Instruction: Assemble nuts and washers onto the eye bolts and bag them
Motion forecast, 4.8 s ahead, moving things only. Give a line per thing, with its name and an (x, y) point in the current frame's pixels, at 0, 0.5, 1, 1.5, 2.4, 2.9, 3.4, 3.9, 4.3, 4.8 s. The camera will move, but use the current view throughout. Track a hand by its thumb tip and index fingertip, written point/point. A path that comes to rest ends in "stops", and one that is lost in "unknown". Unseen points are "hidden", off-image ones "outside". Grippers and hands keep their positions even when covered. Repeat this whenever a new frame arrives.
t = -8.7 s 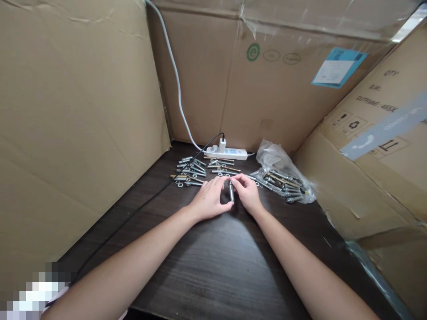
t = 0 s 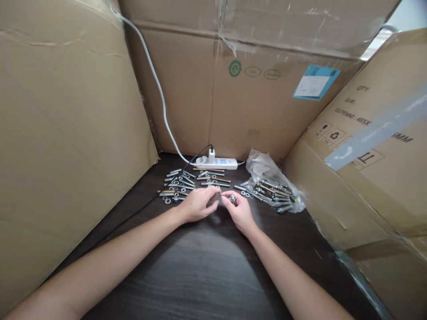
silver bolt with sleeve: (232, 199) (228, 202) (226, 203) (227, 202) (225, 205) stops
small steel hex nut: hidden (218, 193) (221, 199) (222, 199) (222, 202) (222, 202) (223, 202) (222, 203) stops
left hand: (217, 202)/(221, 197) (218, 196)/(217, 197) (221, 201)/(220, 202) (221, 201)/(220, 201) (220, 205)/(221, 200) (220, 202)/(220, 202) (221, 206)/(222, 203) (220, 206)/(224, 203) (222, 207)/(223, 205) (219, 210)/(226, 199)
right hand: (222, 198)/(221, 199) (221, 201)/(220, 205) (220, 203)/(224, 210) (222, 204)/(221, 204) (223, 198)/(222, 205) (222, 203)/(222, 206) (225, 201)/(225, 206) (226, 200)/(227, 208) (226, 200)/(227, 212) (227, 202)/(225, 212)

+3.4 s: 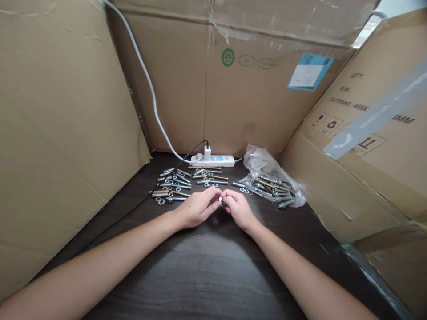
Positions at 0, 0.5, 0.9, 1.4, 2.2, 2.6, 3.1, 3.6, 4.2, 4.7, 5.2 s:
left hand: (219, 203)/(220, 200) (218, 204)/(222, 201) (220, 204)/(220, 203) (216, 208)/(223, 196) (220, 205)/(220, 207) (219, 203)/(220, 204) (219, 204)/(221, 204) (220, 204)/(218, 207) (220, 206)/(219, 209) (215, 207)/(223, 201) (220, 208)/(222, 205)
right hand: (222, 198)/(223, 204) (223, 198)/(225, 206) (224, 198)/(226, 209) (225, 199)/(223, 210) (224, 199)/(223, 212) (224, 199)/(224, 211) (224, 198)/(224, 211) (223, 200)/(224, 213) (221, 195)/(221, 212) (224, 192)/(221, 207) (223, 193)/(221, 206)

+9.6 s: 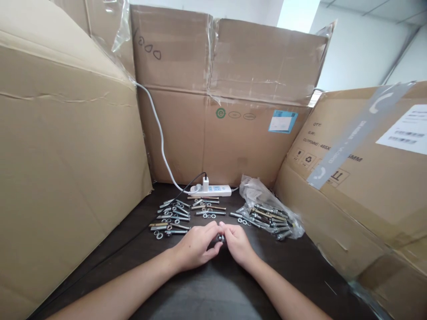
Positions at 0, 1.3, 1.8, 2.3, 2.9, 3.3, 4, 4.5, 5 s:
silver bolt with sleeve: (222, 237) (222, 240) (222, 239) (224, 219) (262, 206) (260, 208) hidden hidden hidden
small steel hex nut: (220, 237) (220, 240) (220, 239) (221, 219) (258, 205) hidden hidden hidden hidden
left hand: (217, 244)/(223, 238) (221, 244)/(221, 241) (221, 244)/(221, 244) (216, 227)/(215, 226) (215, 236)/(219, 236) (215, 237)/(219, 237) (171, 224)/(177, 224) (158, 229)/(163, 231) (150, 243)/(161, 237)
right hand: (221, 222)/(217, 240) (222, 223)/(225, 241) (222, 225)/(222, 241) (231, 222)/(227, 220) (264, 208)/(262, 207) (265, 209)/(262, 207) (228, 233)/(225, 235) (185, 236)/(182, 234) (178, 237)/(179, 235)

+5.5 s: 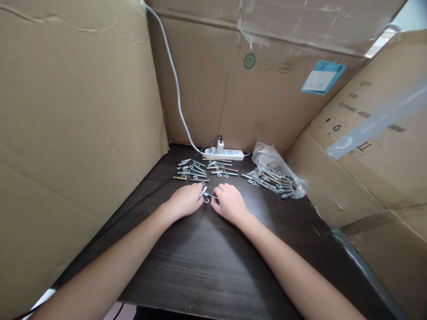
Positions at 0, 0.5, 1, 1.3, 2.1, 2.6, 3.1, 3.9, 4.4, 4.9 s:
silver threaded bolt: (211, 196) (241, 192) (242, 191) (243, 192) (236, 197) (234, 195) stops
silver metal sleeve tube: (204, 191) (223, 189) (226, 190) (228, 192) (230, 196) (231, 194) stops
flat silver washer: (206, 200) (218, 205) (218, 205) (218, 205) (218, 205) (218, 205) (218, 205) (216, 202) (218, 189) (221, 191)
left hand: (202, 198)/(200, 197) (217, 196)/(216, 196) (220, 196)/(219, 195) (221, 196)/(221, 196) (226, 199)/(226, 198) (226, 196)/(225, 195) (214, 201)/(216, 200) (218, 204)/(216, 201) (219, 189)/(216, 192) (220, 192)/(220, 193)
right hand: (214, 198)/(215, 198) (241, 198)/(240, 197) (243, 197)/(240, 196) (243, 195)/(239, 194) (242, 204)/(230, 193) (238, 199)/(234, 197) stops

